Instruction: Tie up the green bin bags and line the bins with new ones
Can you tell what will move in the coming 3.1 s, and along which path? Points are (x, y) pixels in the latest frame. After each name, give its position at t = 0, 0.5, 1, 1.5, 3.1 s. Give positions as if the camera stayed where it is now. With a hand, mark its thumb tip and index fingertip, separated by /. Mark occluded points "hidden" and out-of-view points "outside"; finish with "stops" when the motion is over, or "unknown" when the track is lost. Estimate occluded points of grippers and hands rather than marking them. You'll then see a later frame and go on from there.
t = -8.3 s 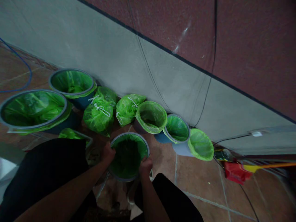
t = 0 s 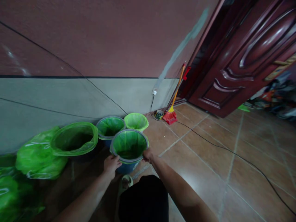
blue bin with grey rim and green liner: (129, 149) (152, 139) (152, 138) (148, 146) hidden
left hand: (121, 157)/(118, 158) (143, 148)/(141, 148) (136, 153)/(134, 152) (78, 168)/(77, 169) outside
right hand: (140, 153)/(140, 154) (158, 153)/(158, 154) (153, 149)/(154, 154) unknown

